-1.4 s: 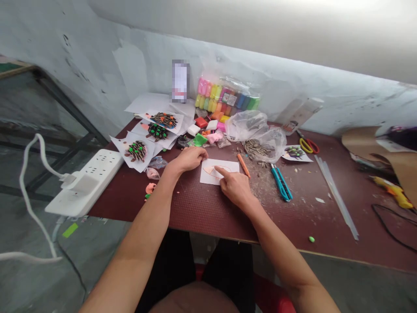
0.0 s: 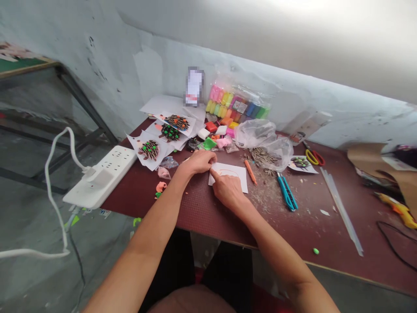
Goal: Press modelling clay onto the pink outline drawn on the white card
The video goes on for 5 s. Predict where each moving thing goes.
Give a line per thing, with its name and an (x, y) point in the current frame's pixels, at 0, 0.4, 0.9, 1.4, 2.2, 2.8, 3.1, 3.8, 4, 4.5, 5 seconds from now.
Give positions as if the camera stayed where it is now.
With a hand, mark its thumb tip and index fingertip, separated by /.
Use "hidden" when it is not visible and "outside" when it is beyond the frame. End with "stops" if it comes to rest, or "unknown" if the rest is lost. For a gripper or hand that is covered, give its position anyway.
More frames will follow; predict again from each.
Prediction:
left hand: (207, 164)/(214, 163) (207, 165)/(214, 164) (210, 162)/(214, 163) (208, 165)/(214, 163) (208, 164)/(214, 163) (210, 161)/(214, 162) (210, 160)/(214, 161) (209, 158)/(212, 159) (208, 157)/(212, 159) (198, 171)/(211, 168) (197, 174)/(210, 169)
right hand: (217, 180)/(211, 172) (214, 180)/(208, 173) (223, 172)/(218, 172) (216, 177)/(210, 173) (215, 180)/(210, 175) (208, 187)/(206, 188) (208, 187)/(203, 188) (223, 172)/(217, 169) (225, 170)/(218, 168) (228, 168)/(223, 168) (229, 167)/(224, 168)

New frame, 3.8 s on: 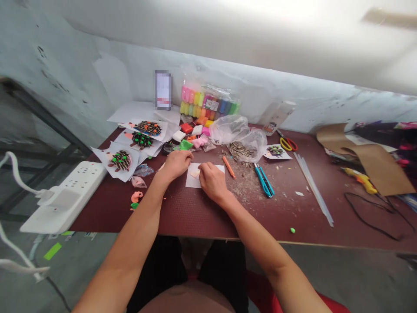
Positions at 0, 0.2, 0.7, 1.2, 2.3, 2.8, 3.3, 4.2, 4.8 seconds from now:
left hand: (188, 158)/(192, 159) (187, 158)/(192, 159) (177, 174)/(191, 168) (176, 177)/(190, 169) (178, 178)/(194, 176) (177, 177)/(192, 172) (179, 179)/(195, 173) (187, 176)/(201, 172) (192, 160)/(205, 150)
right hand: (202, 171)/(197, 168) (204, 168)/(199, 167) (208, 166)/(204, 166) (208, 165)/(204, 166) (208, 165)/(204, 167) stops

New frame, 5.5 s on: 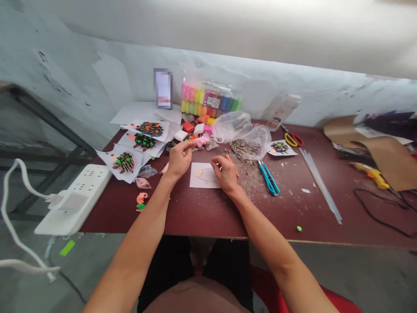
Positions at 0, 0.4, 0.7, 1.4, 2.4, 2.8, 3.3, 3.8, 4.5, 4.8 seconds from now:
green clay packet: (187, 146) (187, 146) (187, 146) (187, 146) (187, 146) (188, 149) (192, 150) (191, 151) (182, 143) (180, 142)
left hand: (190, 147)/(197, 144) (193, 150)/(201, 148) (193, 151)/(201, 148) (193, 154)/(201, 151) (179, 146)/(184, 143) (182, 154)/(186, 146) (188, 154)/(187, 147) (186, 156)/(187, 150) (179, 144)/(178, 137) (182, 145)/(183, 134)
right hand: (213, 162)/(210, 163) (215, 161)/(209, 162) (214, 161)/(213, 165) (211, 157)/(207, 157) (197, 152)/(191, 151) (200, 150)/(195, 149) (200, 148)/(202, 154) (205, 150)/(198, 149) (204, 148)/(199, 144) (209, 150)/(204, 148)

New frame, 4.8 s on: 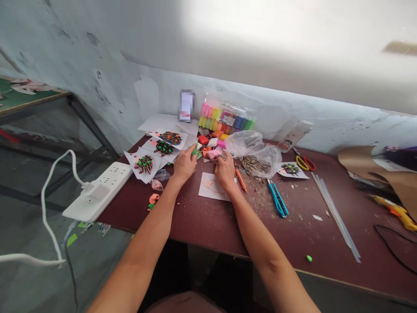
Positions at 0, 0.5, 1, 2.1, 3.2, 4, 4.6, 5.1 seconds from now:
pink clay packet: (214, 154) (214, 157) (209, 152) (209, 160) (208, 164) (208, 162) (206, 161) (204, 158)
left hand: (195, 155)/(197, 146) (203, 161)/(209, 158) (204, 154)/(200, 147) (212, 157)/(208, 157) (212, 160)/(208, 161) (215, 163)/(209, 161) (214, 162)/(210, 157) (211, 160)/(208, 156)
right hand: (219, 164)/(214, 161) (219, 162)/(220, 157) (214, 156)/(214, 154) (215, 158)/(215, 162) (209, 168)/(209, 164) (210, 166)/(209, 162) stops

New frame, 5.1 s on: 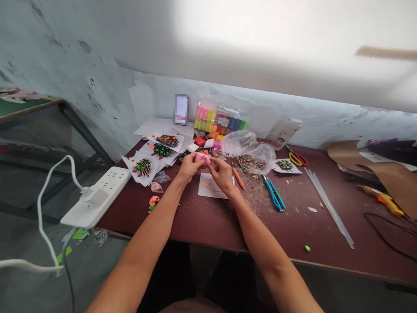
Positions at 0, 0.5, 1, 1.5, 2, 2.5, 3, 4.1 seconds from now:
small piece of pink clay: hidden hidden hidden hidden (213, 165) (220, 158) (213, 159) (209, 158)
left hand: (208, 160)/(205, 156) (209, 156)/(202, 157) (209, 158)/(204, 156) (211, 162)/(206, 160) (204, 161)/(204, 160) (199, 164)/(204, 162) (214, 156)/(215, 161) (211, 153)/(211, 160)
right hand: (207, 164)/(206, 159) (213, 155)/(211, 157) (208, 163)/(208, 161) (209, 166)/(208, 164) (210, 164)/(211, 168) (221, 157)/(222, 158) (209, 160)/(209, 160) (209, 159)/(206, 155)

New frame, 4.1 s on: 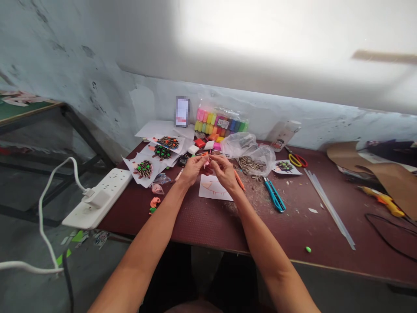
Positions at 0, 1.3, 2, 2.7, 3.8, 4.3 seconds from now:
left hand: (212, 154)/(211, 161) (213, 161)/(210, 156) (215, 164)/(214, 158) (214, 161)/(211, 161) (205, 166)/(211, 162) (207, 166)/(209, 165)
right hand: (210, 160)/(206, 156) (212, 160)/(211, 162) (211, 160)/(211, 163) (209, 161)/(209, 162) (213, 168)/(211, 167) (213, 165)/(211, 162)

